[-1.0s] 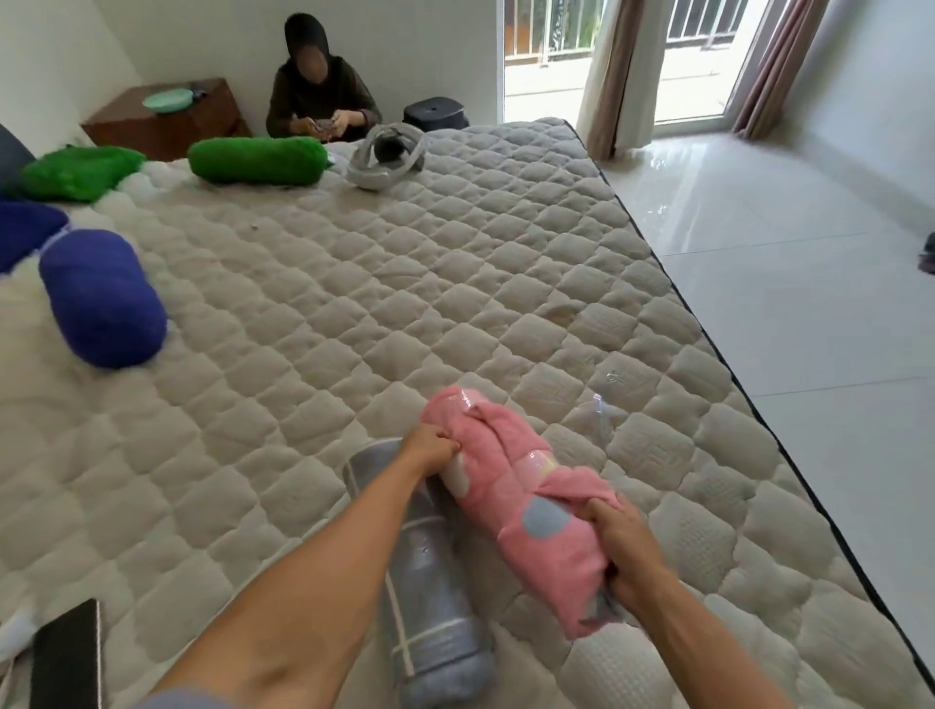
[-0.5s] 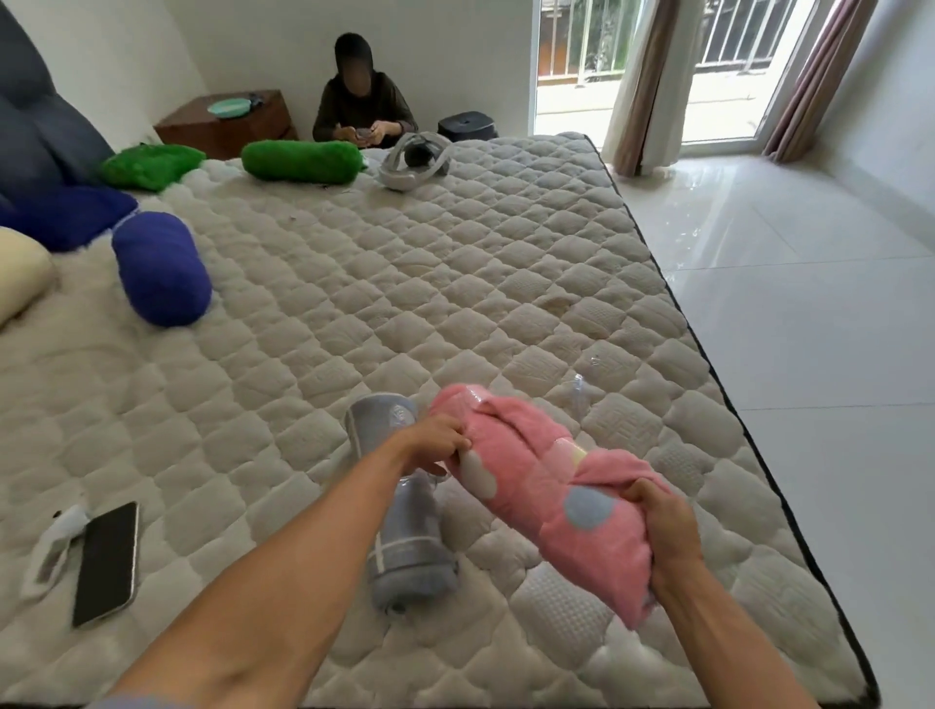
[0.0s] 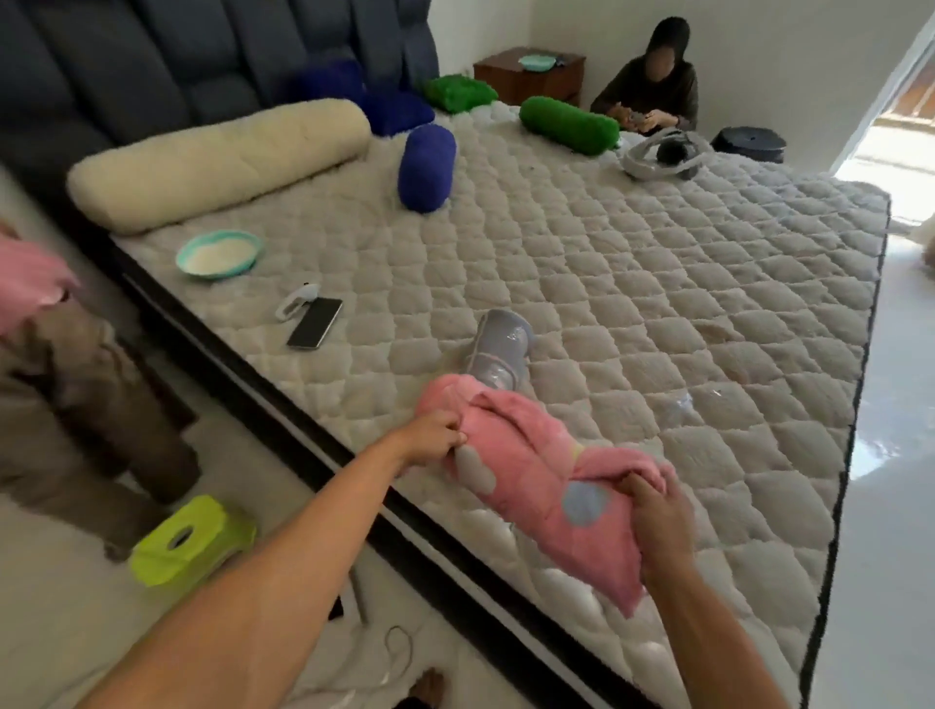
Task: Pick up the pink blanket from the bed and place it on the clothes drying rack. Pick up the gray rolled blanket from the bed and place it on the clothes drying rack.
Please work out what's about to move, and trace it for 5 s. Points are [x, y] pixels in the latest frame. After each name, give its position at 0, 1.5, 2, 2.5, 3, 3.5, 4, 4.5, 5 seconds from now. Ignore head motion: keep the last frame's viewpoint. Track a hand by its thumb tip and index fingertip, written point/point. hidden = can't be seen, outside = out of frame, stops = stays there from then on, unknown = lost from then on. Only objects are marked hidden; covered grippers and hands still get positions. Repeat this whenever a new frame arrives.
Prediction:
gray rolled blanket: [498, 354] [498, 354] [498, 354] [498, 354] [498, 354] [498, 354] [498, 354] [492, 351] [469, 322]

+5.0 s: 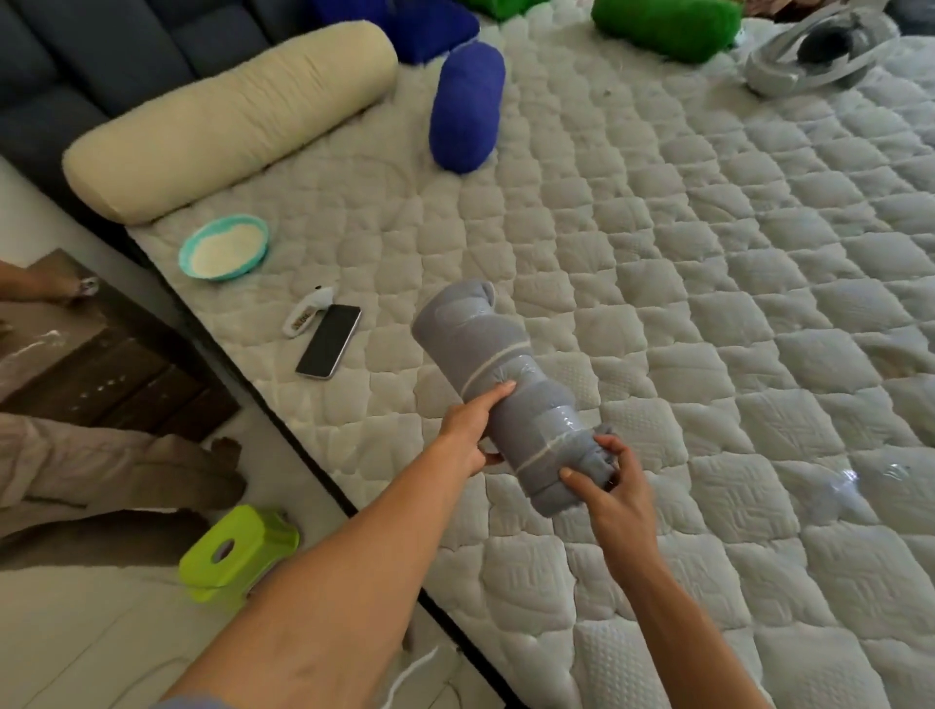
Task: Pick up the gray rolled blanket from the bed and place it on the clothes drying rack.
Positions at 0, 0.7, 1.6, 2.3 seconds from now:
gray rolled blanket: [508, 398] outside hidden hidden
left hand: [520, 383]/[496, 398] outside unknown
right hand: [563, 471]/[588, 439] outside unknown

